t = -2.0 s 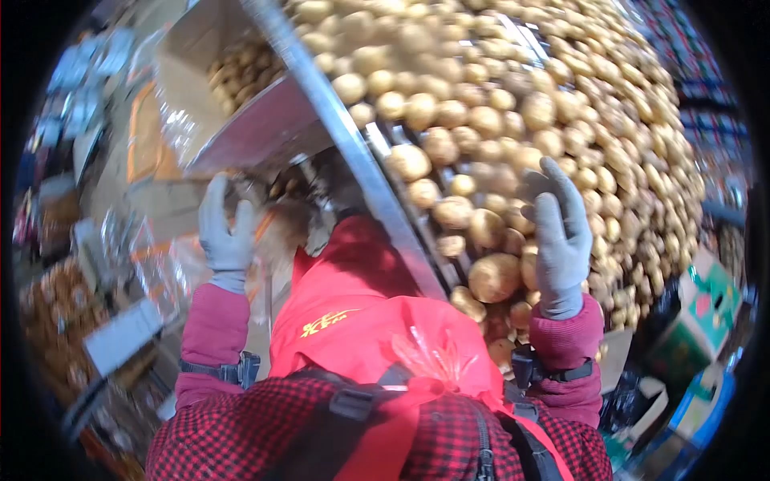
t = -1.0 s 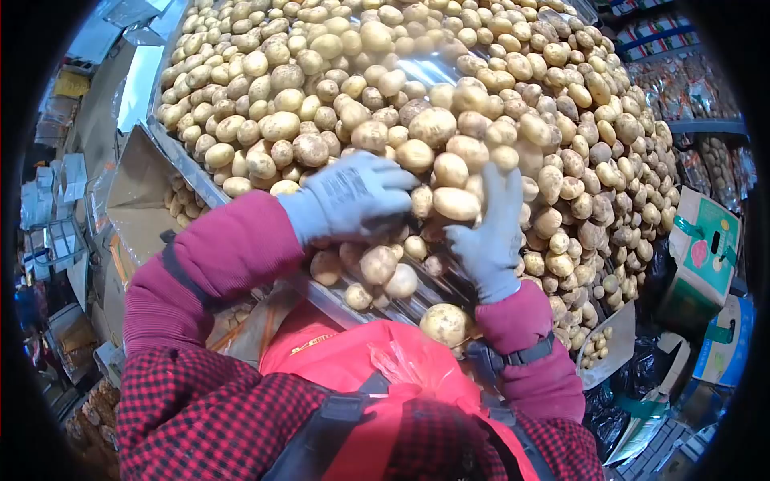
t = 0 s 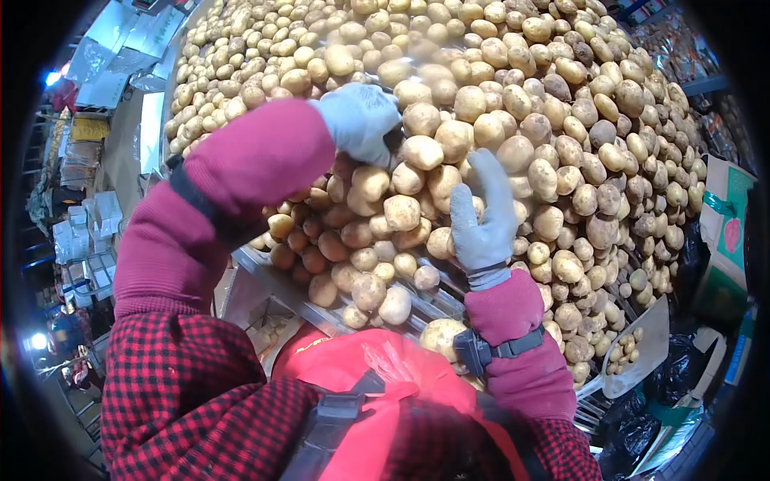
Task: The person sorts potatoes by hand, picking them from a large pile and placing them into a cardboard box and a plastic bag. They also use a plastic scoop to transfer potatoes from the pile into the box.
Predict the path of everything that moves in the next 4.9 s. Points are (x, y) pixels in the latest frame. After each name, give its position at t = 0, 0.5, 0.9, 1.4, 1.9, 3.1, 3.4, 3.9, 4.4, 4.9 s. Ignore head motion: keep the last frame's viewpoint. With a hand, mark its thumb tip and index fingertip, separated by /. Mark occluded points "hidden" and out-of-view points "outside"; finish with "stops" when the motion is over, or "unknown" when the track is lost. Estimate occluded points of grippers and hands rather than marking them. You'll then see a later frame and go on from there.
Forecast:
dark brown potato: (379, 163) (374, 177) (195, 329) hidden hidden hidden hidden hidden hidden hidden
oblong yellow potato: hidden hidden hidden hidden hidden hidden hidden hidden outside (138, 244)
smooth yellow potato: hidden hidden hidden hidden hidden hidden hidden hidden (298, 20) (159, 264)
left hand: (379, 158)/(383, 132) (369, 200)/(380, 151) (207, 341)/(191, 315) (269, 393)/(256, 385) (323, 287)/(316, 245) (281, 3)/outside (294, 22)/(297, 13) outside outside (134, 247)/(149, 233)
right hand: (457, 188)/(477, 158) (465, 184)/(467, 157) (476, 171)/(476, 143) (474, 171)/(476, 144) (368, 215)/(383, 162) (380, 65)/(391, 37) (379, 60)/(390, 36) (381, 60)/(392, 37) (380, 61)/(388, 42) (392, 58)/(398, 38)

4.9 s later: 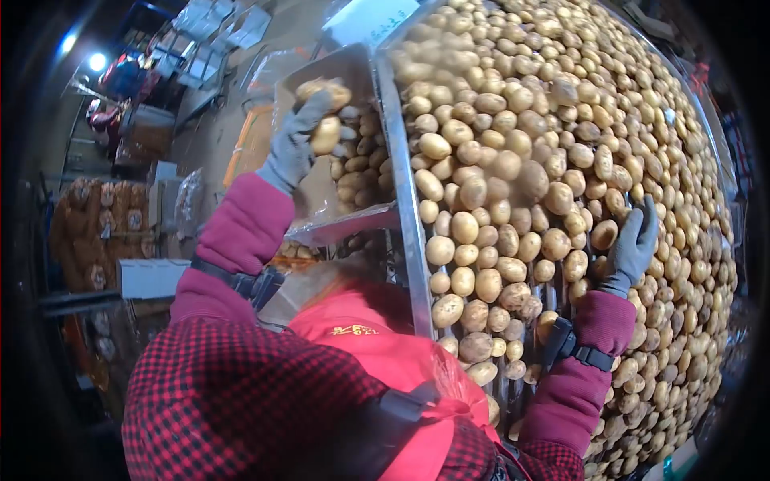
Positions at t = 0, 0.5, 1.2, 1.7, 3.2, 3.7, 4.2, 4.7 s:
oblong yellow potato: (324, 94) (210, 210) hidden hidden hidden hidden hidden hidden
smooth yellow potato: (325, 135) (226, 231) (217, 264) (305, 155) hidden hidden hidden hidden
left hand: (321, 93)/(341, 96) (214, 207)/(225, 207) (220, 263)/(217, 253) (296, 143)/(289, 118) (686, 225)/(701, 216) (702, 230)/(700, 219) (678, 257)/(670, 241) (700, 249)/(708, 239)
right hand: (638, 210)/(648, 198) (641, 211)/(647, 198) (624, 216)/(638, 203) (609, 256)/(626, 240) (620, 277)/(636, 263) stops

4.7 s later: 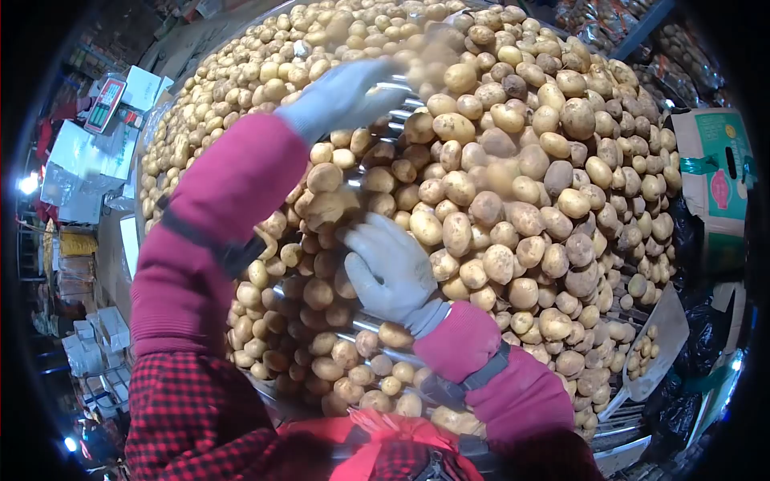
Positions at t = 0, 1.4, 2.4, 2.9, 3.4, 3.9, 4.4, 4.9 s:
scabby brown-patched potato: hidden (341, 197) (371, 292) (372, 288) (345, 346) (310, 411) (306, 409) (315, 399)
yellow potato with a greenish mark: hidden hidden (340, 207) (350, 212) (311, 321) (269, 384) (228, 406) (207, 455)
left hand: (397, 89)/(402, 65) (324, 193)/(335, 161) (288, 220)/(291, 195) (339, 223)/(337, 193) (324, 344)/(302, 285) (293, 405)/(267, 355) (236, 414)/(217, 384) (199, 458)/(204, 447)
right hand: (354, 260)/(347, 235) (369, 257)/(365, 207) (350, 311)/(337, 265) (352, 303)/(342, 252) (330, 309)/(304, 292) (290, 398)/(267, 349) (285, 392)/(270, 374) (290, 391)/(279, 362)

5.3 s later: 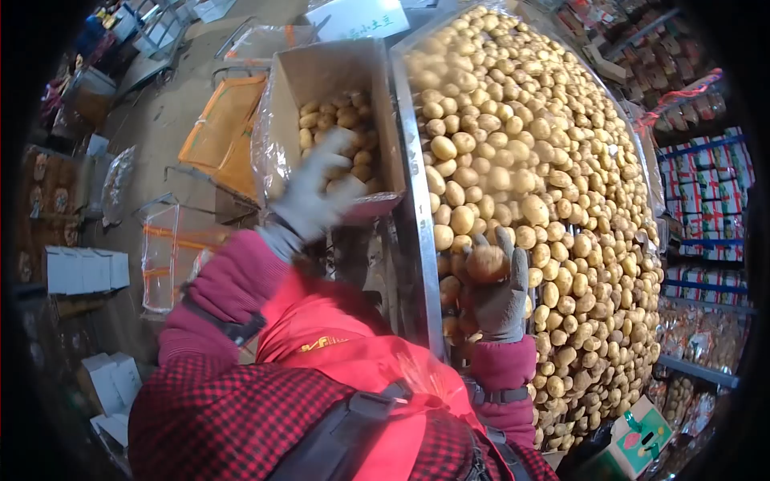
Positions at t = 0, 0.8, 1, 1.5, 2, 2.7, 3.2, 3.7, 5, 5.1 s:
scabby brown-patched potato: (486, 262) (380, 220) (355, 219) (204, 253) hidden hidden hidden hidden hidden hidden
large round pale potato: (468, 383) (468, 383) (468, 383) (468, 383) (468, 383) (468, 383) (468, 383) (468, 383) (500, 265) (493, 260)
left hand: (347, 187)/(342, 142) (387, 227)/(388, 193) (348, 218)/(362, 195) (196, 248)/(201, 238) (148, 256)/(149, 249) (318, 186)/(311, 156) (502, 263)/(524, 242) (510, 229)/(525, 212) (533, 313)/(548, 252) (534, 289)/(538, 254)
right hand: (521, 250)/(500, 227) (456, 251)/(430, 233) (461, 251)/(434, 233) (463, 246)/(436, 230) (464, 247)/(437, 230) (496, 310)/(509, 284) (514, 341)/(537, 327) (511, 394)/(531, 374) (550, 306)/(532, 283) (547, 301)/(528, 280)

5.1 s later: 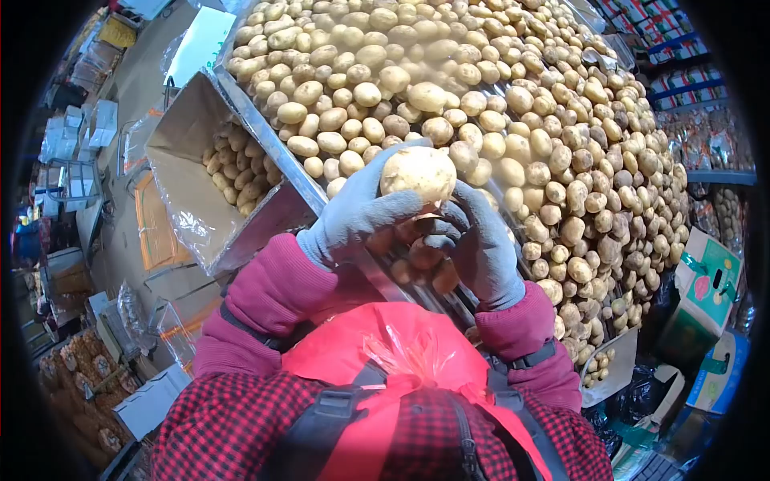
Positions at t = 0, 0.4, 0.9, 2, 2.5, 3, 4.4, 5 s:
large round pale potato: (419, 176) (408, 187) (438, 212) hidden hidden hidden hidden hidden
left hand: (422, 195)/(426, 146) (392, 226)/(379, 155) (390, 274)/(381, 199) (186, 324)/(178, 318) (204, 185)/(184, 165) (313, 119)/(305, 88) (312, 118)/(304, 90) (343, 115)/(339, 80)
right hand: (473, 192)/(440, 180) (424, 208)/(419, 188) (409, 190)/(393, 197) (383, 186)/(377, 186) (503, 213)/(512, 187) (627, 202)/(645, 195) (492, 84)/(502, 86) (487, 121)/(492, 111)

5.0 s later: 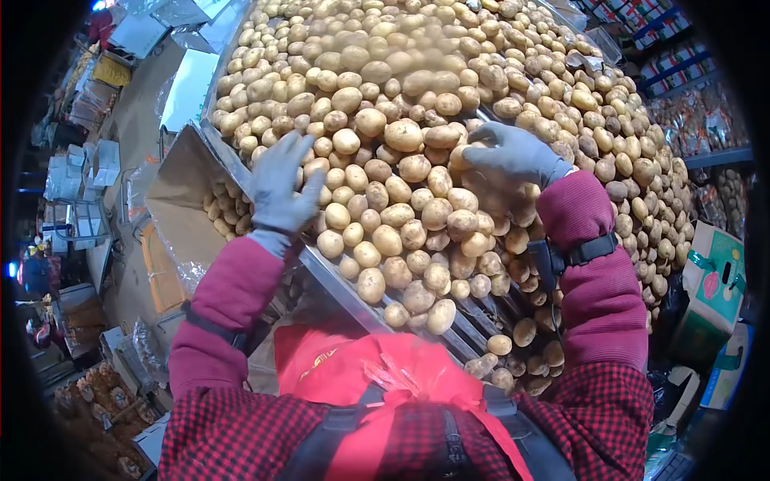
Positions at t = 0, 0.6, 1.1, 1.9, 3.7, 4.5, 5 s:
large oval yellow potato: (404, 135) (419, 154) (435, 176) (296, 233) hidden hidden hidden
speckled pale potato: hidden (478, 201) (494, 175) (419, 220) hidden hidden hidden
left hand: (321, 171)/(312, 136) (411, 148)/(419, 134) (441, 163)/(454, 144) (272, 213)/(291, 192) (187, 371)/(183, 365) (439, 316)/(463, 286) (417, 238)/(427, 198)
right hand: (469, 156)/(475, 141) (473, 200)/(464, 181) (512, 166)/(487, 141) (429, 185)/(400, 180) (365, 284)/(355, 251) (495, 301)/(510, 266) (433, 252)/(438, 202)

